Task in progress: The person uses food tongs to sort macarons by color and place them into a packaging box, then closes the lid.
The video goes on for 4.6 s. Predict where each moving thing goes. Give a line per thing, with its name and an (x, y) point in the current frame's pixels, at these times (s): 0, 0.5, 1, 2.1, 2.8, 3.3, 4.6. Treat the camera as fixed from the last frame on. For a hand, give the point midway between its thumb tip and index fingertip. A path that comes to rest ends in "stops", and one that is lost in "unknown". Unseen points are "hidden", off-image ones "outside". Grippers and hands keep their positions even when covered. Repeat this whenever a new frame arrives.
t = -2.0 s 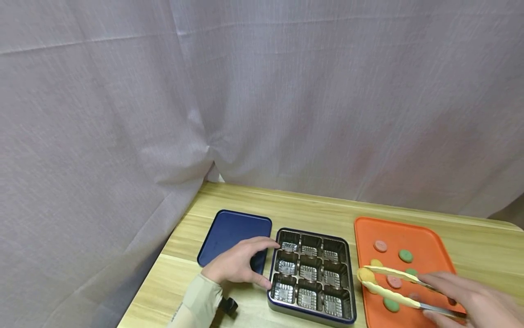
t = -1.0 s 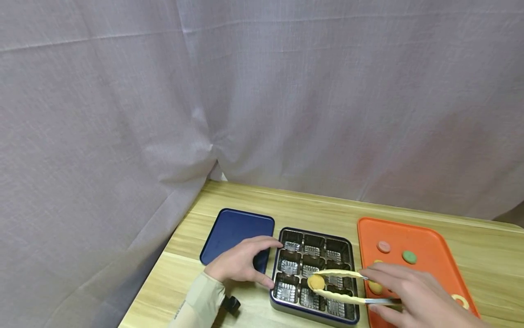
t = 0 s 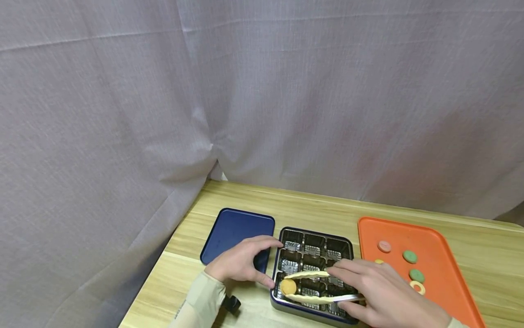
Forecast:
yellow-tipped metal tongs: (334, 299) (337, 300) (355, 298) (405, 301) (425, 310) (432, 316) (423, 313)
right hand: (338, 285) (342, 285) (359, 283) (408, 286) (429, 294) (432, 298) (425, 302)

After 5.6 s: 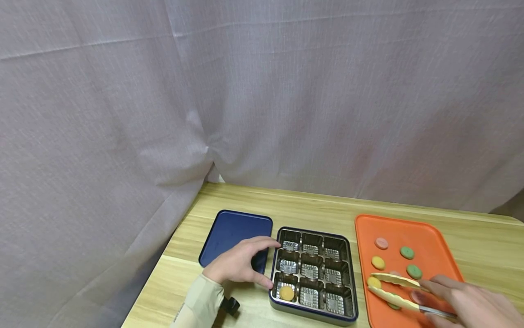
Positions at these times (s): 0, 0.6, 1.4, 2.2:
yellow-tipped metal tongs: (421, 309) (423, 308) (423, 295) hidden
yellow macaron: (373, 282) (375, 281) (374, 268) hidden
right hand: (421, 299) (426, 297) (426, 285) unknown

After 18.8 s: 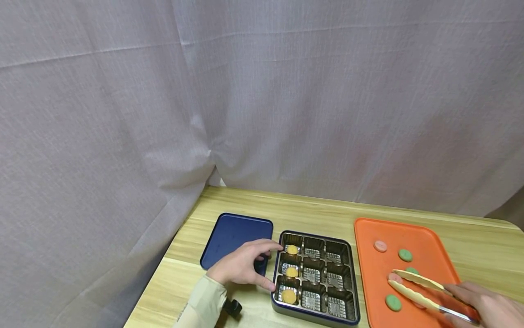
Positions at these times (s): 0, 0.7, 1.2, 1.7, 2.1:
yellow-tipped metal tongs: (440, 308) (440, 306) (434, 299) (423, 296) hidden
pink macaron: (395, 278) (394, 276) (387, 269) (374, 265) hidden
right hand: (446, 298) (443, 295) (440, 287) (424, 282) unknown

